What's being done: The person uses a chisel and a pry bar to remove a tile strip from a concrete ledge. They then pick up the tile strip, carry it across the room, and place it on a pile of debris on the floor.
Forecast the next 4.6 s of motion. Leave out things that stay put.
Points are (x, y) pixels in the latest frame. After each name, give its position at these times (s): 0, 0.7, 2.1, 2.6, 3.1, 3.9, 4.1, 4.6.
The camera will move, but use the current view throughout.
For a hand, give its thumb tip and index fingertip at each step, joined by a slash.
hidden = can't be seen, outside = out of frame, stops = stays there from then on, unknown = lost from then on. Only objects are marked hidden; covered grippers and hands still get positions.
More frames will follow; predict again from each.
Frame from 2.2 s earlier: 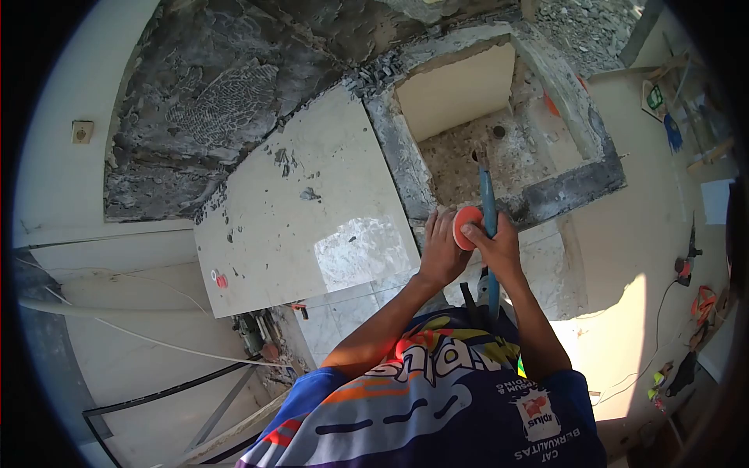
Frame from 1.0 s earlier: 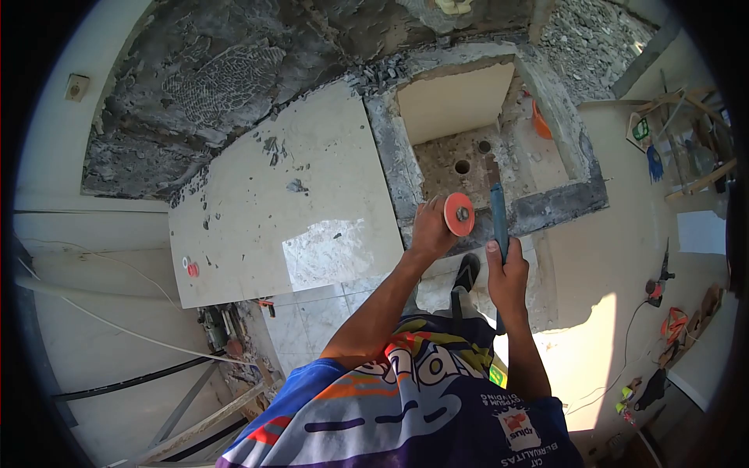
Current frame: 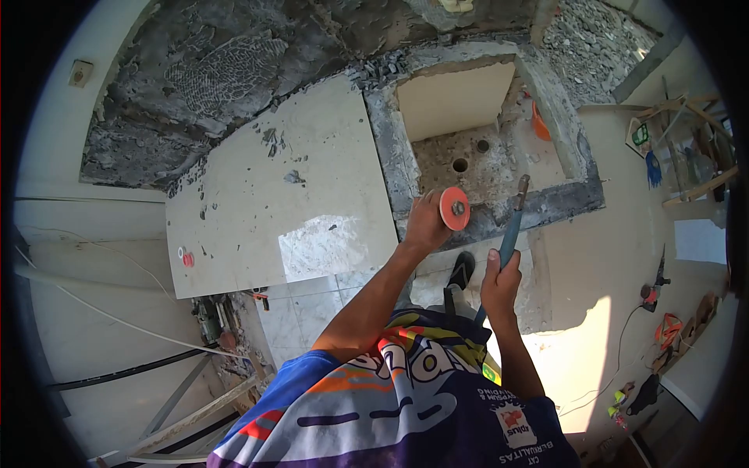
hammer with blue handle: (506, 252) (505, 239) (483, 238) (478, 246) (478, 247) (478, 246) (519, 264) (485, 248)
right hand: (479, 256)/(490, 260) (487, 246)/(494, 253) (488, 251)/(494, 255) (486, 253)/(491, 259) (487, 252)/(490, 258) (479, 246)/(487, 254) (522, 240)/(515, 249) (482, 248)/(489, 258)

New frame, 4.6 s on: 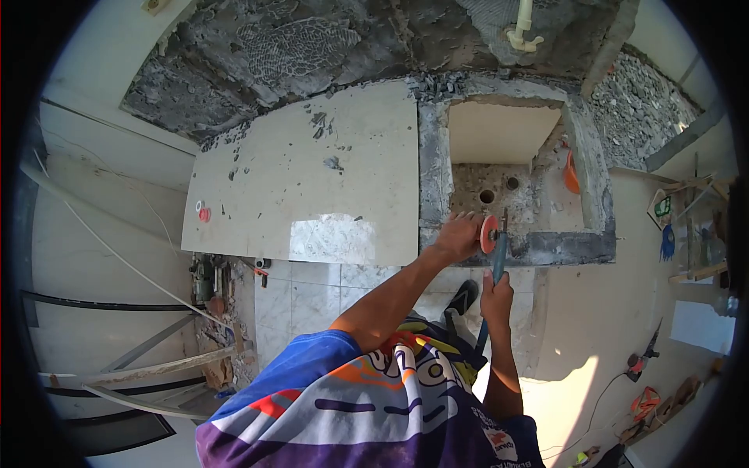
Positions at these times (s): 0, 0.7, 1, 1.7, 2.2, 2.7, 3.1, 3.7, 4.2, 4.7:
hammer with blue handle: (497, 273) (523, 290) (525, 294) (513, 287) (524, 290) (505, 281) (520, 287) (523, 278) (533, 292) (506, 290)
right hand: (495, 272)/(499, 283) (521, 269)/(517, 277) (537, 269)/(528, 276) (514, 270)/(509, 282) (531, 271)/(520, 281) (498, 271)/(496, 283) (518, 269)/(511, 279) (523, 269)/(517, 281) (542, 274)/(530, 283) (511, 271)/(507, 281)

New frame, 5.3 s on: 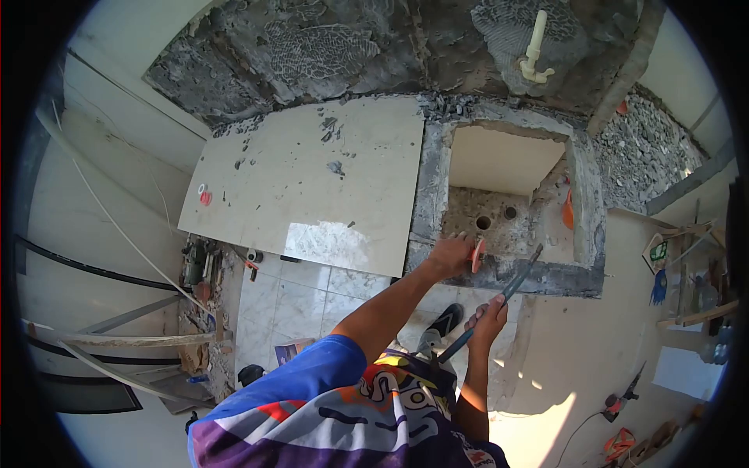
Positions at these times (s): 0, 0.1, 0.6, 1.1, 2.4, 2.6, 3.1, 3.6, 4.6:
chisel with orange hand guard: (476, 255) (476, 255) (480, 253) (505, 224) (470, 149) (469, 145) (470, 147) stops
hammer with blue handle: (496, 303) (497, 312) (521, 323) (532, 298) (498, 176) (490, 181) (476, 187) (481, 186) (502, 182)
left hand: (473, 263)/(468, 245) (473, 262)/(469, 244) (476, 259)/(478, 241) (502, 229)/(507, 212) (474, 159)/(476, 143) stops
right hand: (499, 295)/(487, 304) (509, 301)/(494, 307) (538, 308)/(526, 313) (542, 288)/(529, 292) (488, 175)/(485, 183) (475, 177)/(477, 184) (468, 187)/(474, 195) (476, 185)/(477, 193) (488, 174)/(484, 184)

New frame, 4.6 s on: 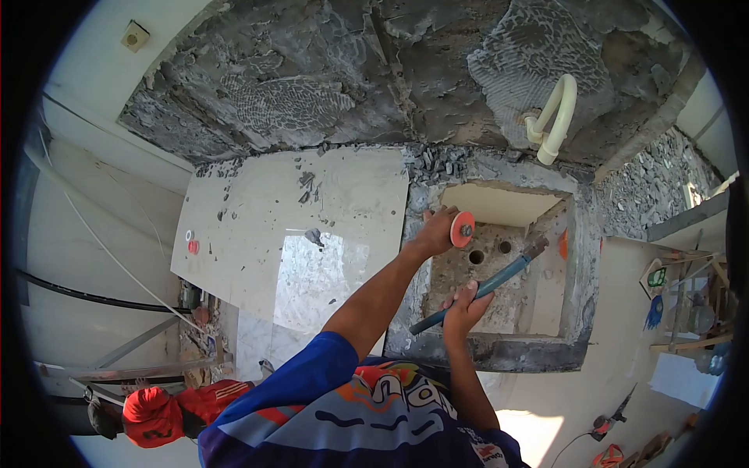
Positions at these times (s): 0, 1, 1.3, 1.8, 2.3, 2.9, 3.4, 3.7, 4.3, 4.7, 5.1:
hammer with blue handle: (485, 288) (494, 282) (480, 273) (497, 283) (468, 270) (488, 279) (471, 271) (468, 267) (486, 275) (499, 274) (491, 275)
right hand: (469, 280)/(465, 288) (490, 277)/(476, 277) (480, 272)/(469, 279) (490, 272)/(478, 276) (464, 265)/(463, 278) (467, 271)/(469, 278) (463, 268)/(465, 278) (473, 260)/(467, 271) (483, 268)/(478, 278) (495, 266)/(488, 276) (484, 269)/(480, 279)

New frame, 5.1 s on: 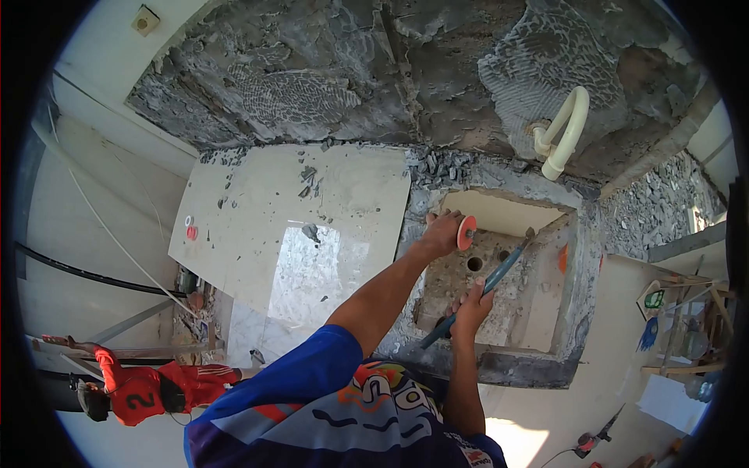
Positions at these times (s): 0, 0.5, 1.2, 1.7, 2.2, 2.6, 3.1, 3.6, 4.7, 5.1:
chisel with orange hand guard: (465, 233) (466, 238) (463, 237) (447, 355) (342, 389) (357, 418) (379, 371) (329, 314) (326, 301) (330, 292)
hammer with blue handle: (486, 287) (465, 285) (477, 293) (521, 363) (478, 404) (451, 437) (451, 428) (464, 362) (475, 357) (475, 357)
left hand: (466, 243)/(465, 226) (466, 244)/(467, 228) (464, 247)/(464, 231) (452, 366)/(458, 351) (352, 389)/(347, 381) (347, 413)/(346, 412) (386, 383)/(377, 375) (332, 335)/(323, 324) (328, 311)/(337, 299) (325, 324)/(304, 308)
right hand: (479, 280)/(474, 289) (459, 277)/(458, 289) (471, 287)/(467, 299) (512, 357)/(510, 366) (462, 410)/(467, 417) (432, 447)/(443, 448) (435, 442)/(448, 442) (463, 378)/(470, 367) (384, 361)/(389, 359) (440, 386)/(445, 385)

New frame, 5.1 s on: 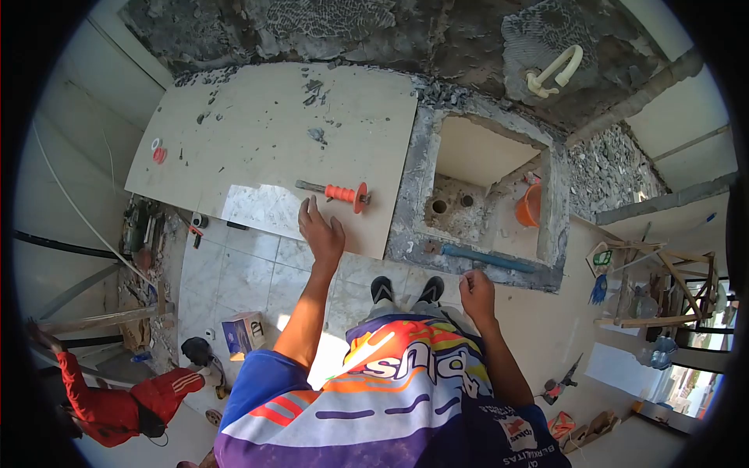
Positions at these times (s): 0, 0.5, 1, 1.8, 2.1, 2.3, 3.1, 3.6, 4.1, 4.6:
hammer with blue handle: (480, 256) (480, 256) (480, 256) (499, 257) (559, 294) (564, 327) (571, 353) (575, 340) (562, 328) (559, 332)
left hand: (339, 220)/(320, 199) (387, 245)/(367, 223) (452, 297)/(458, 285) (431, 267)/(425, 263) (479, 281)/(475, 275) (492, 279)/(489, 274) (559, 292)/(557, 288) (556, 292)/(554, 291) (556, 295)/(558, 293) (557, 296)/(560, 294)
right hand: (463, 279)/(466, 279) (480, 280)/(482, 280) (459, 292)/(461, 290) (503, 263)/(505, 254) (559, 289)/(557, 298) (565, 317)/(561, 326) (576, 351)/(568, 358) (580, 341)/(576, 343) (567, 332)/(570, 330) (563, 334)/(567, 330)

